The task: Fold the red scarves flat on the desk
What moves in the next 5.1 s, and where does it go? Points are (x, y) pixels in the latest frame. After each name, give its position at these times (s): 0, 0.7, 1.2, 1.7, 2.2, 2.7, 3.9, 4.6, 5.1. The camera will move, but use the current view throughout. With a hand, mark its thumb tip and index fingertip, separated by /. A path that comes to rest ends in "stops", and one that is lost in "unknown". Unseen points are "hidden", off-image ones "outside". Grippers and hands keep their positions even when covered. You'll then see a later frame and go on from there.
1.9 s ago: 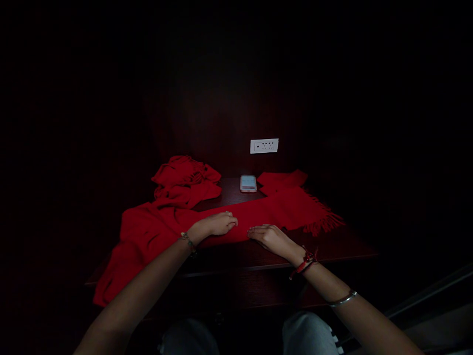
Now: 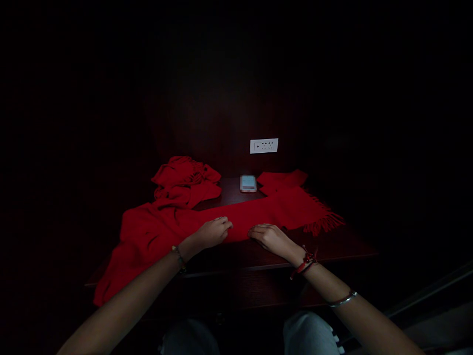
left hand: (225, 231)/(231, 230) (218, 224)/(225, 223) (215, 220)/(222, 218) (211, 214)/(218, 211) (219, 235)/(222, 226) (214, 237)/(216, 234) (216, 239)/(216, 242) (216, 239)/(221, 237) (219, 241)/(219, 240)
right hand: (254, 238)/(248, 239) (244, 239)/(239, 239) (233, 236)/(230, 235) (231, 237)/(230, 238) (232, 238)/(231, 238) (245, 232)/(245, 234) (246, 235)/(246, 237) (251, 235)/(251, 235) (253, 235)/(252, 236)

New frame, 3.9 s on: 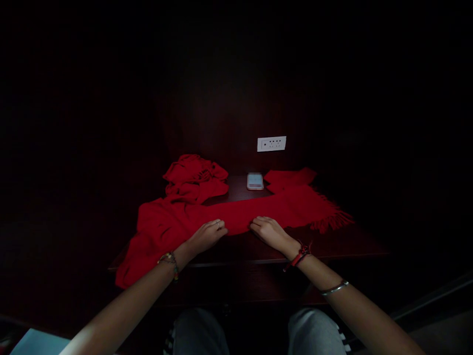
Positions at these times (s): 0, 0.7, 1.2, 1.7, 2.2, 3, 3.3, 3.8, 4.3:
left hand: (224, 232)/(224, 235) (224, 232)/(229, 231) (227, 234)/(227, 234) (227, 235)/(226, 236) (228, 235)/(226, 235) (228, 235)/(226, 236) (223, 219)/(225, 219) (224, 204)/(219, 207) (222, 201)/(223, 199)
right hand: (253, 230)/(253, 231) (258, 229)/(258, 230) (259, 229)/(259, 230) (254, 234)/(254, 234) (236, 235)/(235, 235) (254, 233)/(252, 232) (245, 235)/(243, 235) (236, 236)/(235, 236) (234, 237)/(232, 237)

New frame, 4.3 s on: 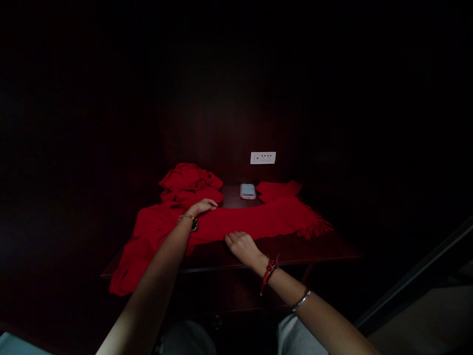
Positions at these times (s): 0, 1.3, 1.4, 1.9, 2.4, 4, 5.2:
long red fringed scarf: (224, 223) (218, 227) (217, 227) (217, 228) (225, 232) (223, 229) (226, 232)
left hand: (218, 209)/(219, 207) (282, 172)/(284, 169) (284, 176)/(288, 172) (285, 189)/(283, 185) (262, 211)/(263, 210) (293, 191)/(291, 191) (236, 228)/(237, 209)
right hand: (230, 243)/(228, 243) (319, 196)/(312, 190) (323, 200)/(316, 194) (317, 211)/(312, 209) (320, 212)/(314, 210) (312, 221)/(310, 216) (301, 222)/(297, 217)

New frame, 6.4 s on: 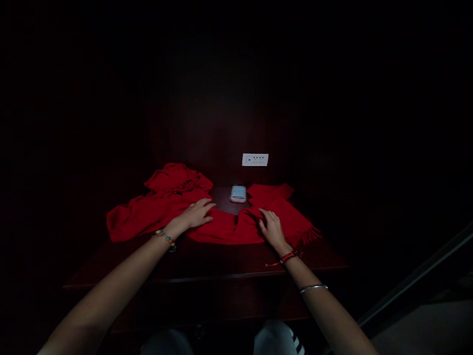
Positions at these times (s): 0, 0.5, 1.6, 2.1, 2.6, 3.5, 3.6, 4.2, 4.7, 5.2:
long red fringed scarf: (205, 229) (208, 222) (205, 222) (207, 225) (206, 224) (213, 228) (213, 228) (212, 233) (213, 233) (212, 226)
left hand: (207, 217)/(211, 206) (203, 199)/(206, 199) (228, 231)/(233, 232) (231, 226)/(232, 229) (233, 244)/(233, 238) (231, 210)/(230, 214) (228, 212)/(227, 216) (217, 220)/(221, 223) (218, 221)/(220, 224) (212, 208)/(214, 209)
right hand: (261, 220)/(257, 210) (262, 219)/(261, 210) (268, 231)/(262, 226) (265, 234)/(260, 229) (265, 239)/(261, 234) (259, 208)/(254, 209) (262, 208)/(257, 209) (271, 205)/(266, 206) (276, 206)/(272, 201) (280, 205)/(276, 199)

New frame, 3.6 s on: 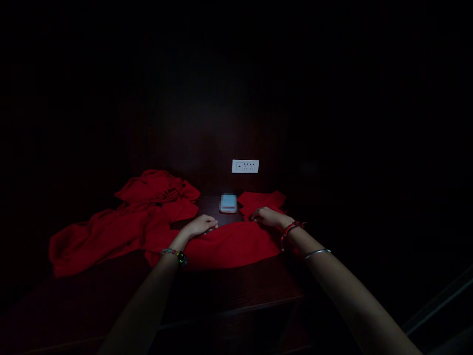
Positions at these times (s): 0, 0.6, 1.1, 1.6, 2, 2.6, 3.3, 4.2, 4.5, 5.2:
long red fringed scarf: (200, 248) (199, 253) (200, 253) (199, 244) (200, 248) (199, 249) (198, 249) (194, 242) stops
left hand: (217, 226)/(216, 232) (205, 237)/(210, 240) (206, 238)/(208, 242) (199, 222)/(201, 223) (210, 229)/(208, 230) (211, 227)/(211, 225) (205, 228)/(206, 216) (235, 261)/(237, 256) (229, 255)/(233, 253) (227, 250)/(235, 250)
right hand: (256, 220)/(251, 221) (265, 216)/(260, 217) (270, 216)/(266, 211) (275, 215)/(270, 209) (273, 211)/(270, 210) (262, 216)/(261, 216) (265, 214)/(264, 208) (269, 240)/(263, 240) (269, 249)/(264, 245) (276, 250)/(270, 245)

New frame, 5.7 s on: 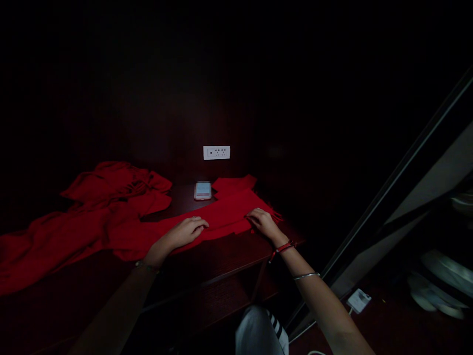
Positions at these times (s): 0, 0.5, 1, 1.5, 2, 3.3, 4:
left hand: (203, 228)/(209, 228) (223, 238)/(224, 235) (228, 224)/(230, 225) (218, 220)/(220, 222) (220, 231)/(227, 230) (221, 228)/(226, 228) (222, 225)/(230, 226)
right hand: (248, 217)/(244, 218) (249, 214)/(245, 213) (261, 216)/(256, 212) (267, 203)/(263, 199) (268, 217)/(263, 213) (252, 222)/(248, 218) (256, 216)/(252, 215)

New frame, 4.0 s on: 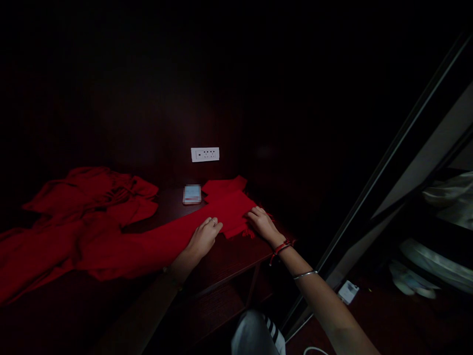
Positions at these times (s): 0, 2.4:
right hand: (247, 219)/(244, 218) (242, 227)/(239, 225)

